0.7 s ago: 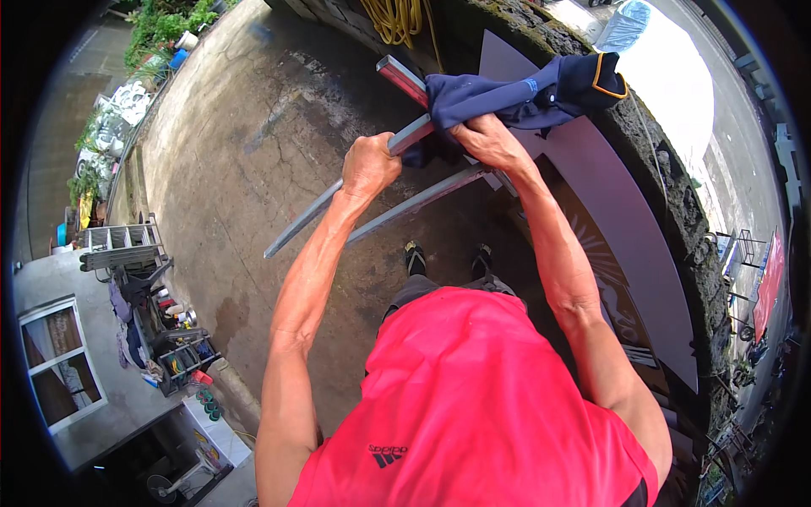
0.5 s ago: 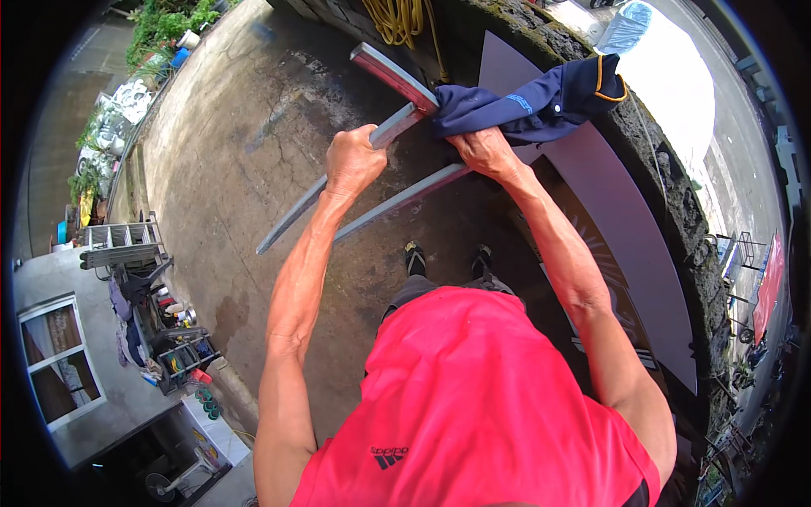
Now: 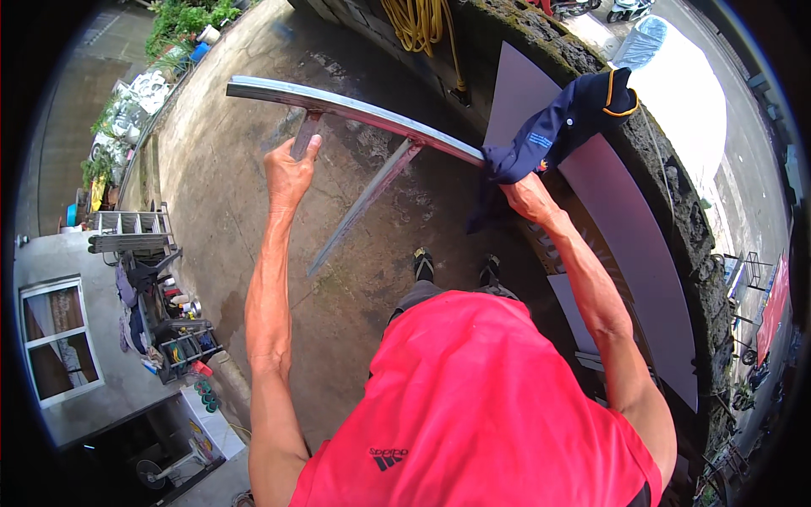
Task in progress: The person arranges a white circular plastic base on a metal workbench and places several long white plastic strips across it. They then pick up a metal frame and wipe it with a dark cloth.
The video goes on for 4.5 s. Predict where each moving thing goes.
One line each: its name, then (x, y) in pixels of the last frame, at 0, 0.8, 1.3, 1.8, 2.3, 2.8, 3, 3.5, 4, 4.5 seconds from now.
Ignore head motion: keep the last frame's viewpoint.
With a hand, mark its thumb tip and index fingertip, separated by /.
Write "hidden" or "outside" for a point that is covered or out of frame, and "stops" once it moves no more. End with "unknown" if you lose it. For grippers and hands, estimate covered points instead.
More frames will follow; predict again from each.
metal frame with two legs: (361, 112) (334, 80) (395, 126) (396, 111) (296, 72) (410, 27) (425, 18) (320, 172) (306, 132) (340, 41)
dark navy cloth: (547, 131) (525, 131) (562, 123) (533, 119) (538, 120) (500, 97) (528, 75) (555, 140) (561, 135) (531, 113)
left hand: (318, 138)/(310, 151) (304, 130)/(310, 151) (341, 143)/(334, 145) (354, 130)/(342, 142) (268, 128)/(274, 144) (387, 91)/(387, 120) (397, 88)/(381, 127) (180, 60)/(187, 101) (149, 96)/(163, 127) (408, 9)/(399, 64)
right hand: (502, 182)/(494, 168) (508, 163)/(509, 142) (483, 143)/(478, 121) (479, 135)/(468, 111) (552, 116)/(529, 99) (505, 67)/(488, 60) (529, 64)/(513, 54) (485, 198)/(490, 190) (542, 175)/(535, 181) (431, 139)/(431, 124)

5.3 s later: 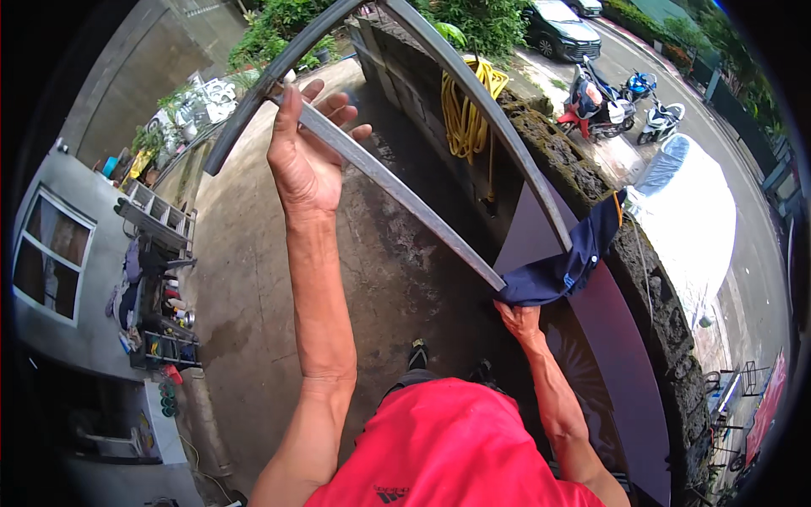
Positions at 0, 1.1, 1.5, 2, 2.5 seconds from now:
metal frame with two legs: (387, 180) (384, 247) (364, 215) (447, 221) (498, 219)
dark navy cloth: (568, 266) (557, 258) (572, 278) (533, 221) (575, 229)
left hand: (280, 88)/(327, 85) (334, 126)/(303, 143) (270, 153)/(261, 145) (438, 194)/(406, 195) (485, 196)/(459, 206)
right hand: (496, 298)/(501, 288) (485, 284)/(486, 278) (605, 292)/(587, 276) (510, 261)/(499, 233) (498, 247)/(506, 214)

